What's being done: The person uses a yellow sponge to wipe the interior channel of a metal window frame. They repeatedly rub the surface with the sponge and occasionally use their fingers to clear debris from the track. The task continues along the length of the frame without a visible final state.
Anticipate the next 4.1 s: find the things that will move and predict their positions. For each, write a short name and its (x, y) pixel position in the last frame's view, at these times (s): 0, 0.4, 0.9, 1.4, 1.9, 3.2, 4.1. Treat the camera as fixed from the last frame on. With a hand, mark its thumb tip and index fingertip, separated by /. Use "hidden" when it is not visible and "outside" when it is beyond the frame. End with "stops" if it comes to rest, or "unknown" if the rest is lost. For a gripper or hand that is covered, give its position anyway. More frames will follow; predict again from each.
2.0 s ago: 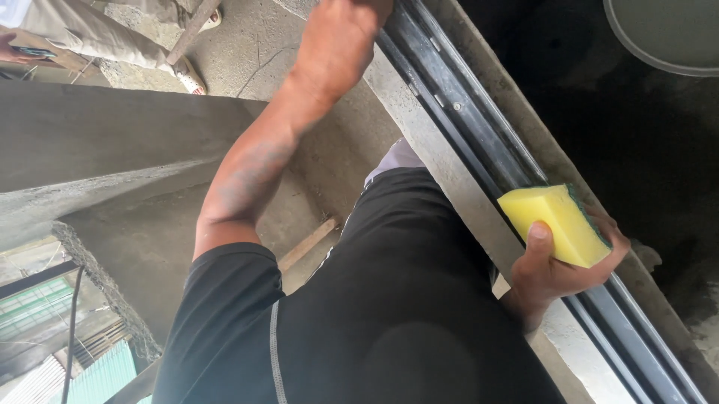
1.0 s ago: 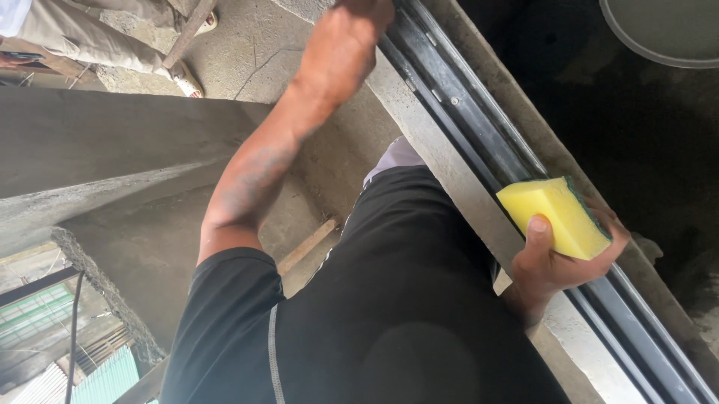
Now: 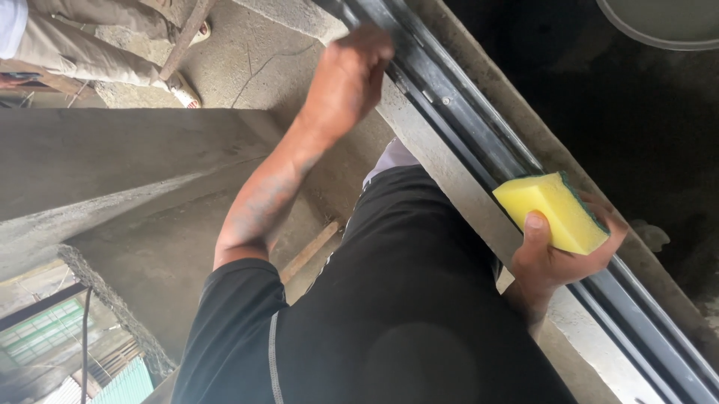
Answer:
left hand: (364, 56)/(374, 68) (360, 61)/(374, 73) (368, 52)/(376, 63) (368, 60)/(386, 74) (360, 66)/(380, 78) (365, 69)/(385, 74) (349, 66)/(360, 29)

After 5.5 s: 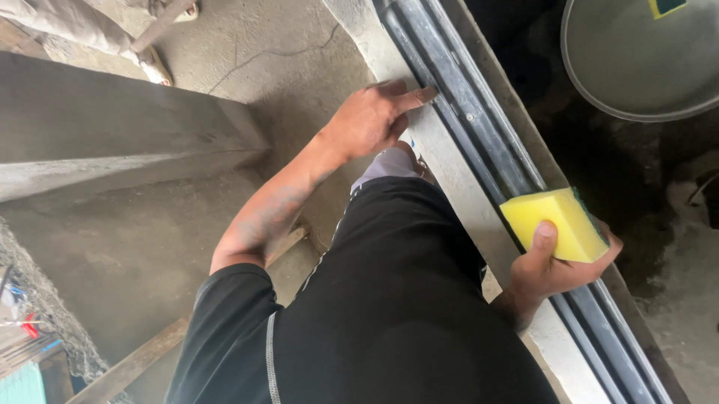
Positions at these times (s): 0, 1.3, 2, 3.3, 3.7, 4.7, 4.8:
left hand: (397, 115)/(434, 89) (374, 90)/(395, 50) (380, 57)/(394, 6) (404, 100)/(418, 92) (395, 115)/(427, 83) (395, 97)/(424, 92) (389, 95)/(419, 85)
right hand: (549, 226)/(591, 222) (532, 231)/(591, 228) (544, 222)/(613, 225) (537, 226)/(599, 226) (535, 226)/(605, 230) (532, 233)/(599, 232) (532, 233)/(598, 234)

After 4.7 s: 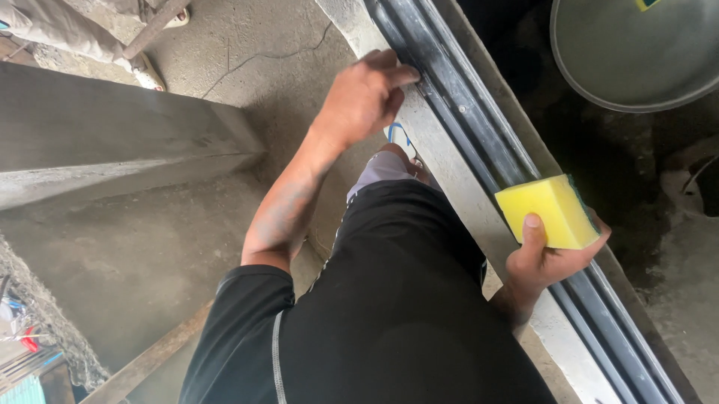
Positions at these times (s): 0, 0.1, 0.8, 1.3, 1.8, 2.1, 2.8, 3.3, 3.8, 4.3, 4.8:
yellow sponge with green scouring side: (548, 211) (549, 210) (554, 210) (554, 211) (552, 210) (555, 211) (447, 187) (427, 178) (496, 181) (418, 223) (432, 192)
left hand: (392, 88)/(421, 82) (386, 87)/(416, 75) (392, 110)/(431, 85) (392, 109)/(427, 83) (385, 103)/(424, 74) (384, 95)/(433, 68) (390, 169)/(430, 111) (414, 184)/(418, 121) (377, 139)/(393, 129) (399, 168)/(413, 129) (429, 226)/(431, 154)
right hand: (537, 218)/(604, 213) (536, 218)/(603, 214) (540, 217)/(613, 221) (543, 219)/(614, 224) (540, 222)/(610, 222) (544, 221)/(614, 221) (445, 199)/(460, 176) (441, 170)/(444, 163) (480, 193)/(520, 150) (424, 178)/(409, 179) (464, 154)/(437, 160)

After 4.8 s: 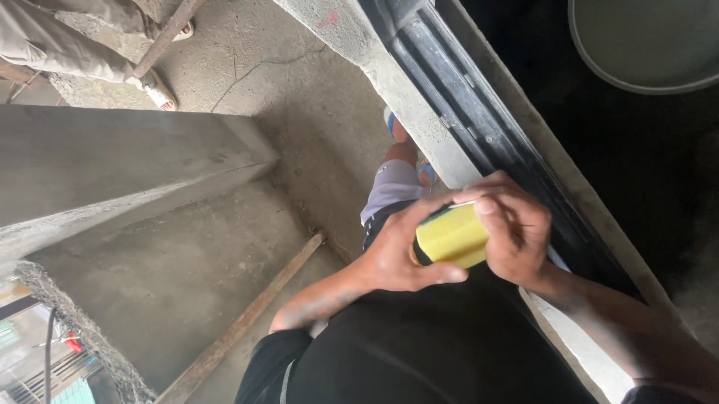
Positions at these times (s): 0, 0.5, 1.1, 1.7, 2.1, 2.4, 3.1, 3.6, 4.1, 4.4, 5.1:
yellow sponge with green scouring side: (454, 236) (433, 205) (431, 203) (426, 203) (429, 207) (428, 209) (417, 208) (418, 205) (426, 207) (427, 208) (380, 148)
small metal nail: (462, 204) (416, 60) hidden hidden hidden hidden hidden hidden hidden hidden (444, 131)
left hand: (454, 272)/(451, 195) (438, 216)/(430, 196) (434, 219)/(434, 192) (430, 215)/(428, 189) (425, 216)/(432, 195) (422, 217)/(430, 196) (408, 216)/(418, 198) (409, 212)/(417, 192) (417, 214)/(423, 194) (416, 213)/(426, 194) (381, 163)/(376, 144)
right hand: (486, 197)/(458, 201) (434, 63)/(425, 65) (420, 48)/(414, 55) (420, 51)/(423, 67) (422, 64)/(421, 74) (426, 67)/(419, 78) (411, 57)/(411, 75) (413, 55)/(411, 71) (431, 56)/(423, 68) (431, 58)/(427, 70) (453, 111)/(453, 117)

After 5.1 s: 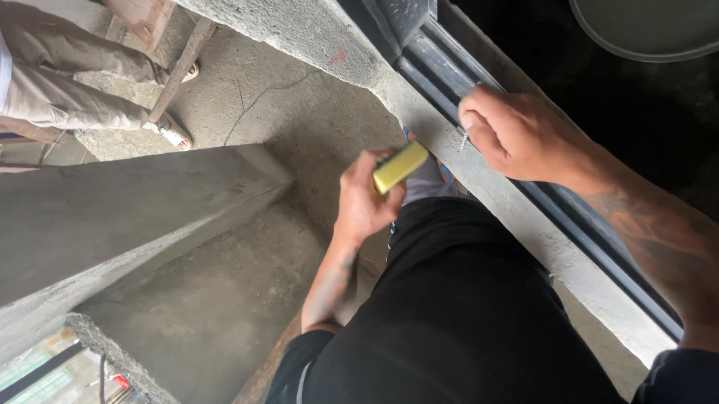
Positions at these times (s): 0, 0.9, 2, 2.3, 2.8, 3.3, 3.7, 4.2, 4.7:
yellow sponge with green scouring side: (400, 167) (405, 174) (415, 200) (405, 195) (490, 238) (509, 253) (510, 247) stops
left hand: (403, 182)/(396, 163) (395, 194)/(405, 141) (407, 214)/(421, 170) (398, 211)/(403, 177) (388, 122)/(401, 70) (420, 114)/(429, 111) (415, 128)/(437, 107) (434, 152)/(454, 121) (434, 155)/(460, 121)
right hand: (471, 119)/(472, 125) (423, 96)/(403, 58) (423, 135)/(403, 76) (448, 138)/(427, 99) (487, 262)/(493, 237) (510, 277)/(506, 243) (509, 269)/(509, 234) stops

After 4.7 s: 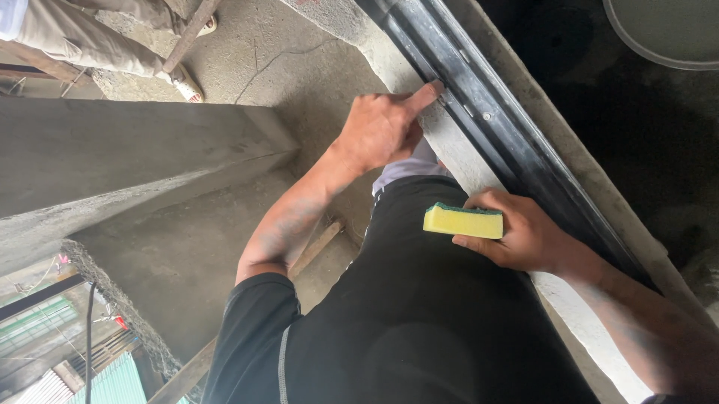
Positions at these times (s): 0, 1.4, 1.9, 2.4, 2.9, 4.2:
left hand: (411, 127)/(437, 94) (398, 111)/(418, 62) (413, 106)/(427, 77) (428, 129)/(440, 114) (429, 127)/(442, 107) (421, 124)/(444, 105)

